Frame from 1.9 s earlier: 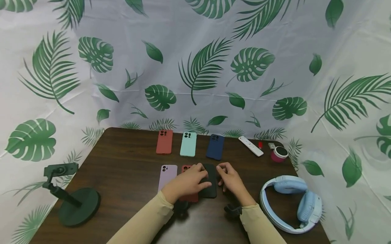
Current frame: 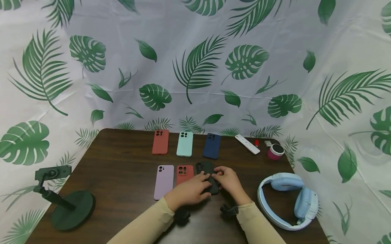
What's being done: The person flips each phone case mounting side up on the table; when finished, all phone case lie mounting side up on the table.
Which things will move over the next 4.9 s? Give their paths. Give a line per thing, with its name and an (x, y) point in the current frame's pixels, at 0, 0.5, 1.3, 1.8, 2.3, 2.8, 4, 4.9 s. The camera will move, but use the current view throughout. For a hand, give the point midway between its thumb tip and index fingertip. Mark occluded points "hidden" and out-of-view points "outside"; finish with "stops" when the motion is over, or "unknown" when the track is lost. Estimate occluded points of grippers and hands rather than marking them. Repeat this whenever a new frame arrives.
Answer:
left hand: (213, 189) (216, 185) (216, 179) (215, 178) (213, 179) (209, 179) (209, 183) (197, 173)
right hand: (215, 172) (216, 166) (215, 166) (212, 169) (211, 171) (213, 170) (221, 169) (205, 162)

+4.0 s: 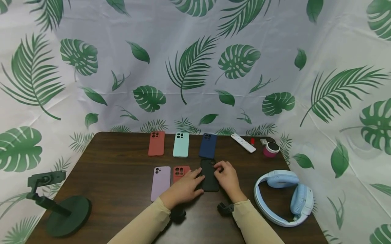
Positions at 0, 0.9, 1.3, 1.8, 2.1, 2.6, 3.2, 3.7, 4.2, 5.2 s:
left hand: (206, 183) (193, 174) (184, 174) (181, 178) (181, 178) (182, 179) (185, 181) (185, 181) (185, 178) (189, 173)
right hand: (218, 169) (201, 163) (195, 167) (191, 172) (190, 171) (189, 172) (190, 170) (192, 169) (193, 167) (189, 165)

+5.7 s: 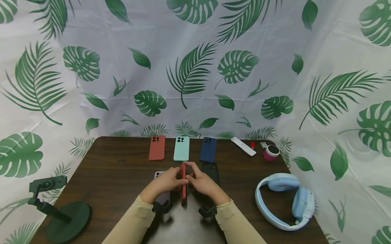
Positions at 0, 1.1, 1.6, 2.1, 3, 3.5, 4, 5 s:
left hand: (190, 178) (183, 173) (182, 174) (184, 178) (184, 166) (160, 171) (150, 169) (156, 176)
right hand: (187, 169) (186, 172) (188, 175) (191, 174) (191, 169) (179, 173) (171, 176) (168, 177)

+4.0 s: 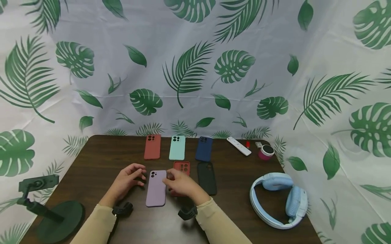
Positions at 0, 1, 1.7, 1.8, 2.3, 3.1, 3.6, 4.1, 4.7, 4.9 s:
lavender phone case: (156, 188) (156, 187) (156, 186) (156, 186) (158, 183) (153, 181) (151, 181) (149, 183) (155, 184) (155, 184)
left hand: (145, 169) (152, 175) (153, 177) (153, 177) (153, 176) (152, 178) (151, 176) (147, 170) (152, 175) (151, 174)
right hand: (166, 175) (164, 176) (163, 175) (163, 177) (161, 178) (154, 176) (150, 186) (153, 190) (158, 186) (158, 185)

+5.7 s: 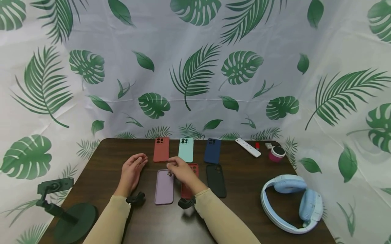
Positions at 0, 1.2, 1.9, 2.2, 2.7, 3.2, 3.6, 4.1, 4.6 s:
left hand: (144, 156) (157, 153) (161, 157) (161, 157) (162, 157) (163, 158) (162, 157) (159, 152) (155, 154)
right hand: (169, 162) (169, 156) (170, 155) (169, 154) (169, 153) (168, 153) (161, 154) (161, 161) (162, 162)

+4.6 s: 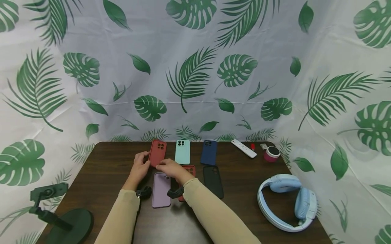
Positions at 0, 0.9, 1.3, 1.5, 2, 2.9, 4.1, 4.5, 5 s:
left hand: (152, 156) (153, 155) (170, 153) (175, 153) (177, 155) (181, 157) (183, 156) (182, 154) (178, 154)
right hand: (159, 164) (162, 159) (181, 150) (189, 148) (198, 149) (196, 150) (192, 149) (184, 155) (181, 160)

